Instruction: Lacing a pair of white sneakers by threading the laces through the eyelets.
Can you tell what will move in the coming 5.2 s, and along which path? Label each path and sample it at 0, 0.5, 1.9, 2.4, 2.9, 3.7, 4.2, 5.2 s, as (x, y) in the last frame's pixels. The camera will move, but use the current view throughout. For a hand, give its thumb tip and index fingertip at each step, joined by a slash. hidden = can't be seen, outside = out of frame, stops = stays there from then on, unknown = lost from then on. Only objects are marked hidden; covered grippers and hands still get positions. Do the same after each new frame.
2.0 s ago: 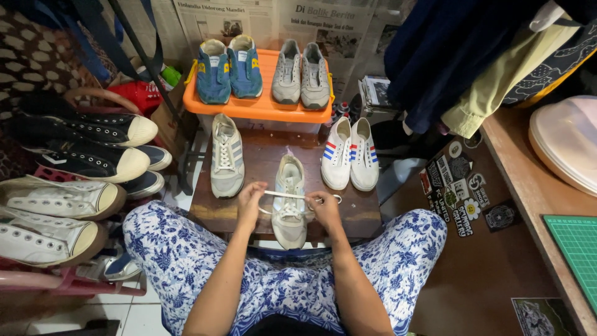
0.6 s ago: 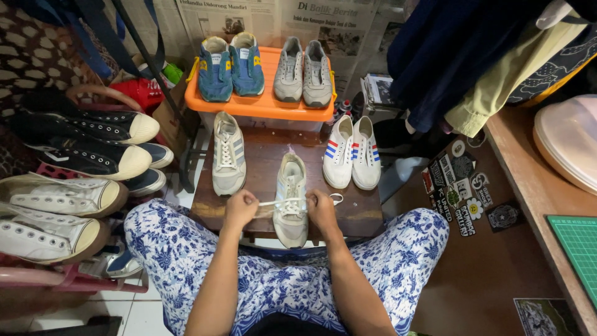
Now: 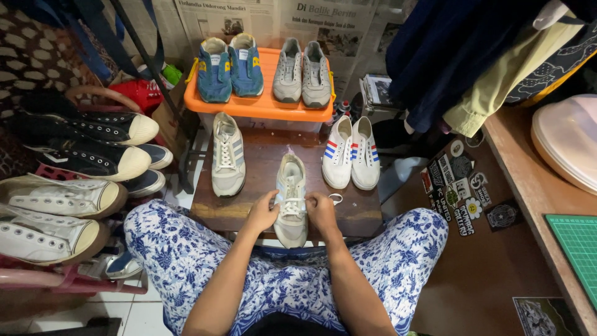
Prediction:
left hand: (279, 205)/(279, 191) (278, 201)/(278, 197) (285, 201)/(292, 199) (290, 201)/(295, 199) (292, 201)/(294, 199) (292, 198)/(291, 198) (275, 189)/(277, 189) (278, 209)/(276, 208)
right hand: (307, 201)/(305, 198) (304, 199)/(303, 196) (298, 203)/(299, 200) stops

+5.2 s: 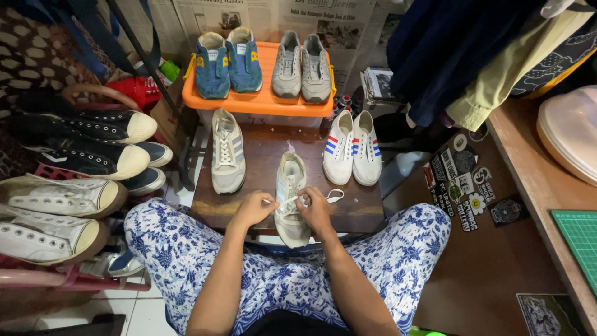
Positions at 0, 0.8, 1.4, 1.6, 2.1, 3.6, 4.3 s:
left hand: (278, 206)/(275, 205) (270, 190)/(270, 195) (260, 182)/(260, 190) (260, 183)/(258, 189) (286, 199)/(278, 201) (272, 192)/(263, 196) (266, 182)/(272, 187)

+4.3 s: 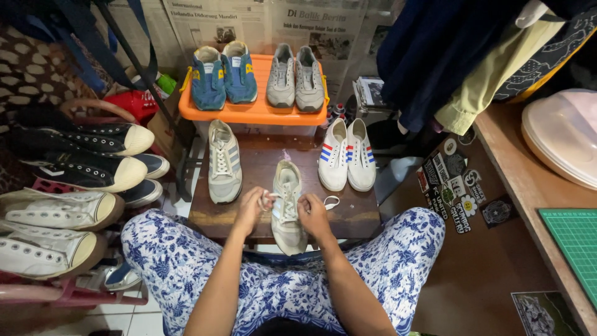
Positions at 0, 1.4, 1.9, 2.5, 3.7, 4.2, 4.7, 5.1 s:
white shoelace: (289, 201) (303, 197) (304, 201) (309, 200) (300, 198) (299, 200) (292, 204) (290, 203)
left hand: (262, 191)/(268, 195) (276, 200)/(278, 193) (293, 219)/(294, 215) (293, 214)/(288, 211) (282, 198)/(281, 194) (283, 198)/(282, 195) (285, 198)/(283, 197) (274, 196)/(274, 194)
right hand: (298, 205)/(299, 202) (326, 190)/(327, 188) (332, 193)/(332, 192) (345, 197)/(347, 194) (286, 207)/(284, 198) (285, 208)/(287, 206) (284, 211)/(288, 208) (294, 211)/(301, 214)

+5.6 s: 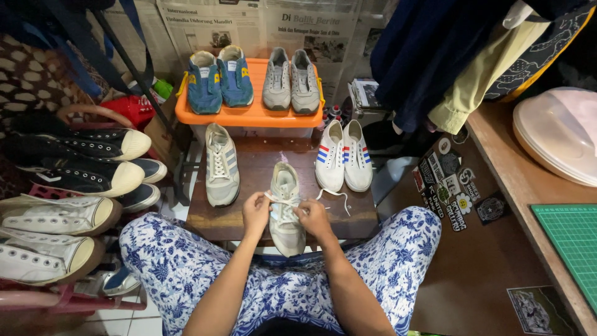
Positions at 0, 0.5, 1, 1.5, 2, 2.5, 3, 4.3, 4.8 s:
left hand: (269, 194)/(272, 195) (267, 195)/(267, 192) (277, 199)/(279, 198) (269, 193)/(271, 192) (265, 192)/(268, 195) (272, 194)/(274, 198) (278, 197)/(278, 204) (279, 208)/(280, 204) (281, 208)/(280, 205)
right hand: (294, 208)/(298, 212) (295, 204)/(298, 206) (288, 206)/(288, 204) (290, 207)/(295, 210) (312, 206)/(318, 201) (302, 207)/(307, 208) (287, 211)/(291, 208) (291, 210)/(287, 205) (294, 212)/(285, 205)

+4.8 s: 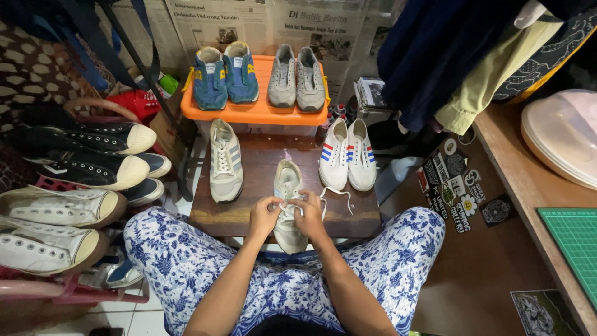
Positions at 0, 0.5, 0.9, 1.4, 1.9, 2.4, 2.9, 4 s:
right hand: (296, 209)/(288, 203) (297, 210)/(286, 203) (297, 209)/(287, 202) (296, 210)/(285, 201) (295, 209)/(287, 200) (290, 206)/(288, 201) (291, 202)/(292, 202) (303, 196)/(305, 193)

